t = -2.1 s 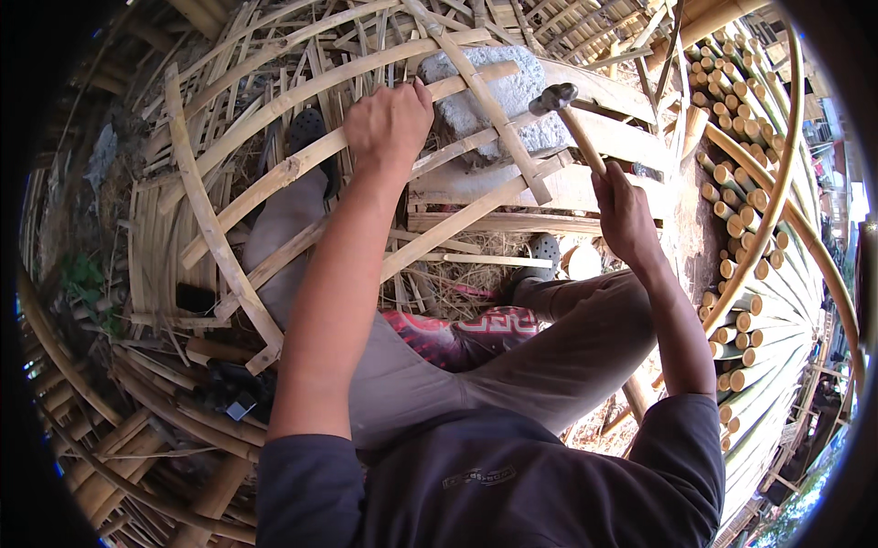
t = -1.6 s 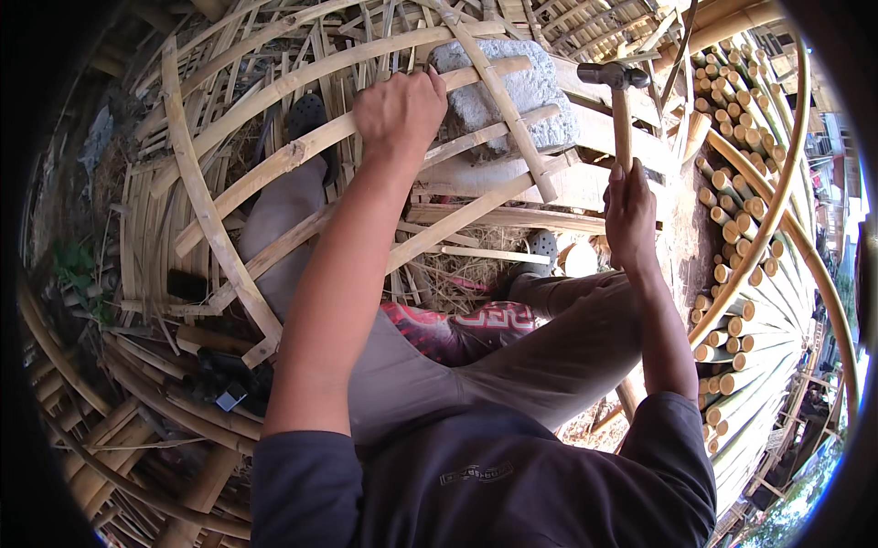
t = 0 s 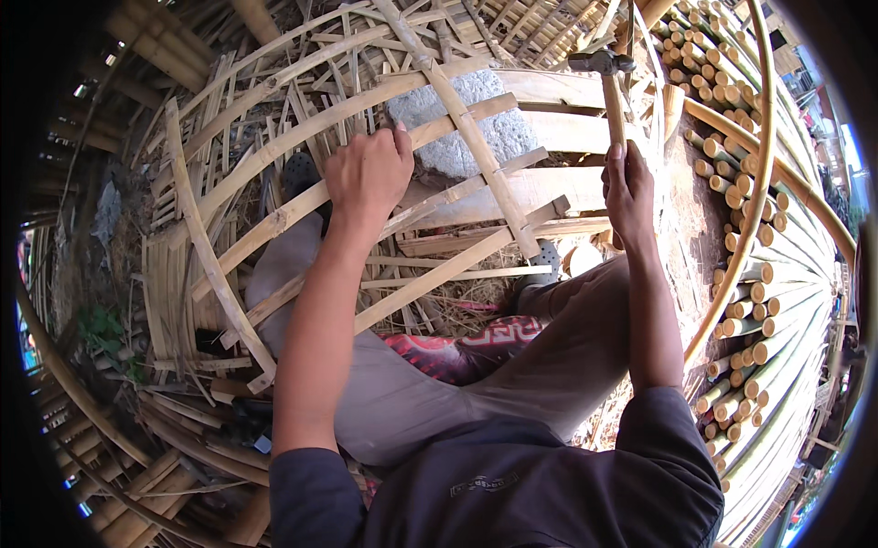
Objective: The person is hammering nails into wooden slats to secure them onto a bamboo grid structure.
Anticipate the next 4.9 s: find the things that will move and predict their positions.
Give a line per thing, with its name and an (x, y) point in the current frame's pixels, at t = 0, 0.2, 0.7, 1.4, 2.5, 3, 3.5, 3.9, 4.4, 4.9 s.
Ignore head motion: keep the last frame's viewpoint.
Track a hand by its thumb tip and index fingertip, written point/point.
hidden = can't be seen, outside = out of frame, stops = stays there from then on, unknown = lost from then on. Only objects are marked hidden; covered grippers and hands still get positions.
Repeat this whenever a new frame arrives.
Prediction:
wooden-handled ball-peen hammer: (616, 123) (626, 123) (641, 131) (629, 140) (343, 279) (348, 325) (396, 140) (375, 278) (371, 352) (378, 334)
bamboo slat grid panel: (346, 175) (356, 175) (336, 206) (352, 228) stops
left hand: (401, 128)/(385, 154) (406, 139)/(387, 168) (414, 156)/(390, 187) (425, 169)/(405, 180) (389, 116)/(363, 116) (398, 118)/(374, 117) (393, 134)/(369, 127) (392, 119)/(369, 123) (395, 121)/(373, 134) (398, 122)/(379, 141)
right hand: (615, 144)/(610, 167) (625, 140)/(615, 162) (640, 146)/(628, 164) (627, 148)/(618, 170) (356, 325)/(358, 299) (360, 378)/(354, 359) (370, 155)/(360, 144) (367, 307)/(368, 278) (382, 396)/(380, 367) (389, 369)/(384, 344)

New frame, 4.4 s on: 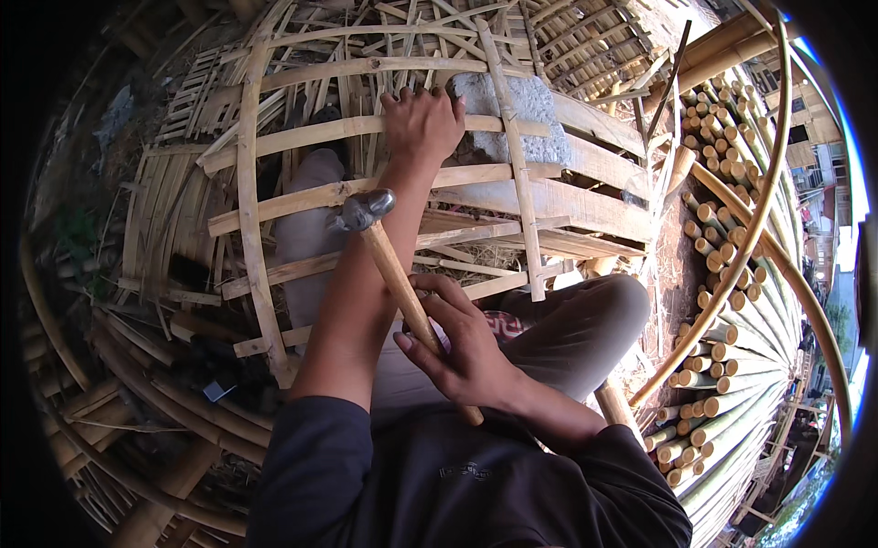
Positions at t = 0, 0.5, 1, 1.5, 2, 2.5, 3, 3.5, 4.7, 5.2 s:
wooden-handled ball-peen hammer: (402, 292) (411, 278) (408, 252) (511, 199) (549, 129) (529, 98) (565, 136) (579, 134) (576, 163) (575, 164)
left hand: (462, 100)/(435, 106) (464, 102)/(438, 114) (464, 102)/(441, 114) (465, 107)/(440, 125) (467, 107)/(446, 132) stops
right hand: (402, 339)/(406, 310) (414, 314)/(413, 289) (400, 294)/(400, 262) (506, 243)/(508, 216) (569, 157)/(571, 131) (555, 127)/(564, 112) (578, 155)/(587, 150) (588, 157)/(594, 159) (574, 176)/(579, 187) (575, 174)/(575, 189)

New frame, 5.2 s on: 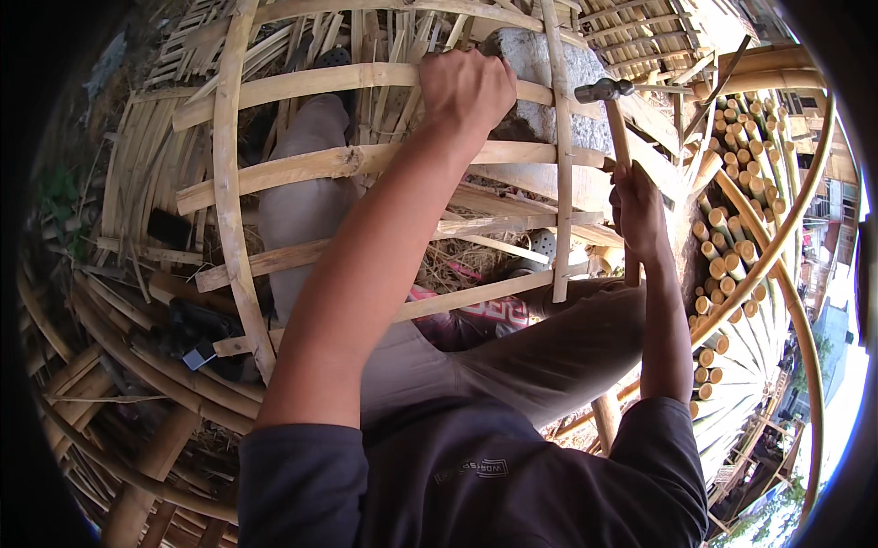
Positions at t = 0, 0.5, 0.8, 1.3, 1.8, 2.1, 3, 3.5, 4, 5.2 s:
wooden-handled ball-peen hammer: (623, 153) (655, 155) (629, 160) (639, 153) (657, 165) (694, 174) (698, 189) (691, 187) (678, 180) (663, 174)
bamboo slat grid panel: (403, 153) (402, 152) (402, 154) (405, 150) (404, 145) (420, 142) (402, 179) (405, 176) (403, 190) (404, 184)
left hand: (507, 65)/(482, 90) (505, 63)/(480, 89) (501, 65)/(473, 89) (504, 63)/(474, 85) (502, 66)/(467, 81) (520, 62)/(478, 72) (508, 118)/(471, 115) (520, 58)/(485, 47) (525, 69)/(495, 67) (525, 65)/(493, 74)
right hand: (622, 165)/(616, 181) (640, 164)/(630, 184) (626, 171)/(621, 188) (624, 167)/(616, 185) (649, 170)/(639, 188) (690, 174)/(679, 186) (696, 186)/(683, 195) (688, 182)/(678, 196) (676, 179)/(666, 194) (659, 176)/(650, 193)

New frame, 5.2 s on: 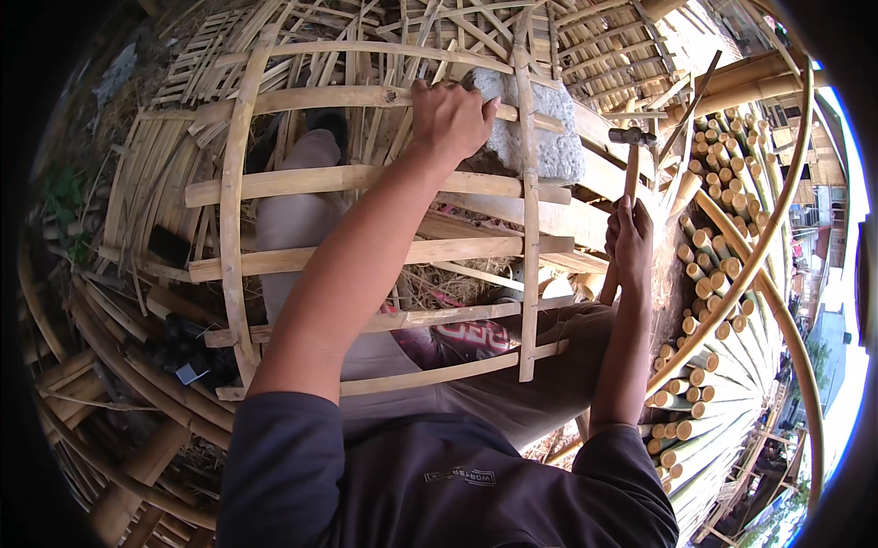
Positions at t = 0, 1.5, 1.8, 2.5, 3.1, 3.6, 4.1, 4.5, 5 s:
wooden-handled ball-peen hammer: (630, 195) (579, 142) (578, 149) (578, 161) (612, 154) (600, 151) (590, 175) (625, 167) (641, 173)
bamboo slat grid panel: (387, 215) (389, 219) (389, 217) (390, 218) (387, 218) (386, 218) (386, 221) (386, 211) (379, 198)
left hand: (495, 102)/(468, 112) (498, 108)/(474, 108) (497, 108)/(471, 108) (497, 109)/(473, 108) (494, 106)/(472, 107) (494, 103)/(471, 109) (492, 104)/(470, 110) (491, 107)/(466, 110) (471, 98)/(424, 103)
right hand: (625, 197)/(617, 214) (586, 164)/(599, 162) (585, 172)/(596, 173) (582, 177)/(590, 184) (606, 168)/(608, 181) (595, 164)/(595, 179) (586, 181)/(588, 197) (620, 172)/(610, 192) (637, 173)/(622, 187)

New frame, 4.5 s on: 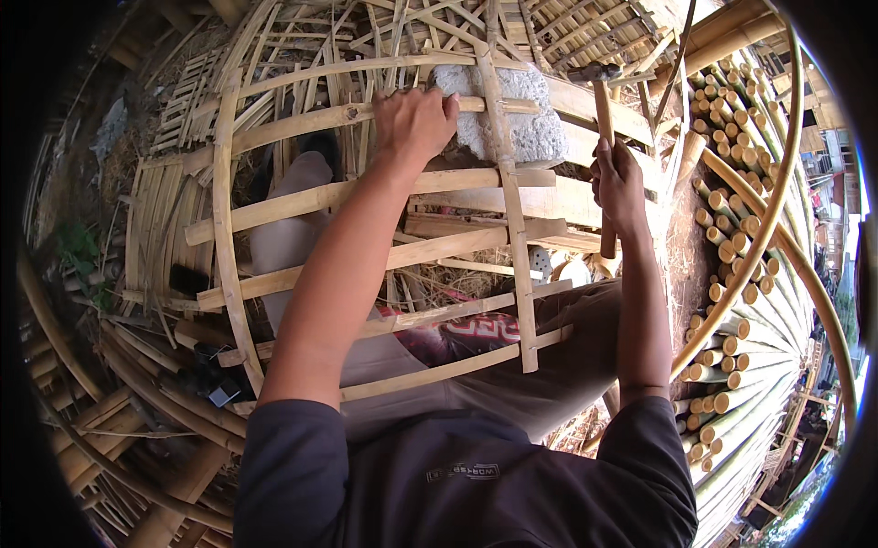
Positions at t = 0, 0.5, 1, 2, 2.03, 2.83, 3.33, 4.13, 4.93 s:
wooden-handled ball-peen hammer: (606, 134) (627, 138) (648, 140) (630, 141) (629, 141) (537, 82) (547, 80) (578, 123) (600, 125)
bamboo slat grid panel: (373, 222) (363, 211) (373, 214) (369, 255) (371, 256) (390, 269) (390, 274) (388, 281) (385, 281)
left hand: (454, 101)/(433, 109) (432, 97)/(390, 111) (452, 76)/(393, 100) (470, 96)/(443, 67) (470, 96)/(443, 68) (477, 96)/(444, 96) stops
right hand: (601, 140)/(596, 163) (621, 138)/(609, 156) (644, 137)/(632, 151) (626, 143)/(618, 159) (625, 144)/(618, 160) (548, 94)/(564, 96) (555, 105)/(570, 112) (579, 128)/(587, 136) (592, 134)/(596, 150)

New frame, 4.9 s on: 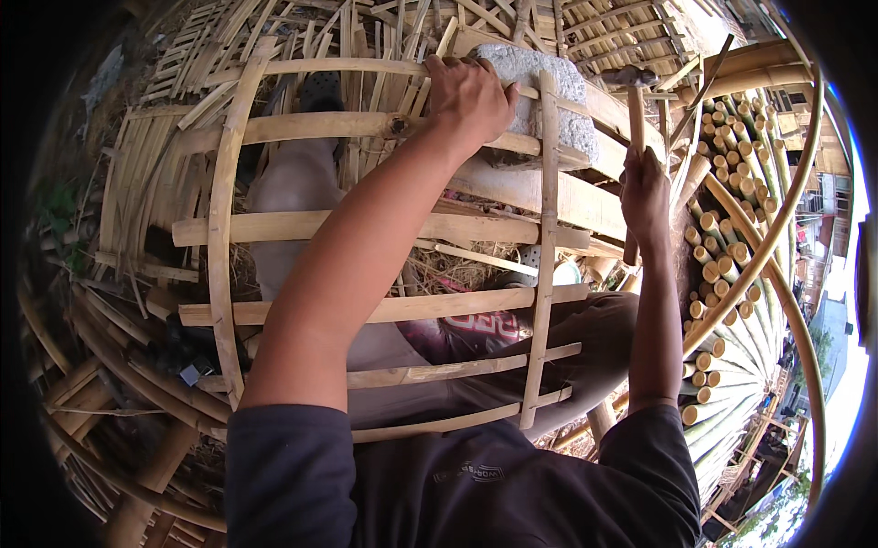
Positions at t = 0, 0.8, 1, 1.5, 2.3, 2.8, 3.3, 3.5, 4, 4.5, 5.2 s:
wooden-handled ball-peen hammer: (638, 141) (624, 142) (599, 148) (599, 148) (638, 148) (644, 150) (646, 147) (658, 159) (663, 161) (715, 195) (707, 209)
bamboo slat grid panel: (391, 264) (387, 261) (383, 262) (381, 257) (386, 263) (387, 261) (375, 248) (397, 249) (388, 238) (430, 231) (458, 186)
left hand: (514, 87)/(476, 80) (511, 82)/(472, 80) (511, 80)/(473, 85) (509, 80)/(472, 82) (512, 84)/(472, 79) (515, 86)/(480, 79) (509, 78)/(470, 61) (542, 114)/(512, 74) (487, 188)/(446, 201) (541, 175)/(500, 181) (495, 189)/(486, 167)
right hand: (630, 148)/(628, 164) (615, 149)/(610, 168) (592, 158)/(593, 177) (595, 156)/(594, 176) (634, 150)/(625, 170) (642, 150)/(633, 172) (648, 141)/(634, 159) (660, 149)/(642, 163) (665, 147)/(652, 163) (723, 182)/(707, 185) (727, 203)/(707, 200)

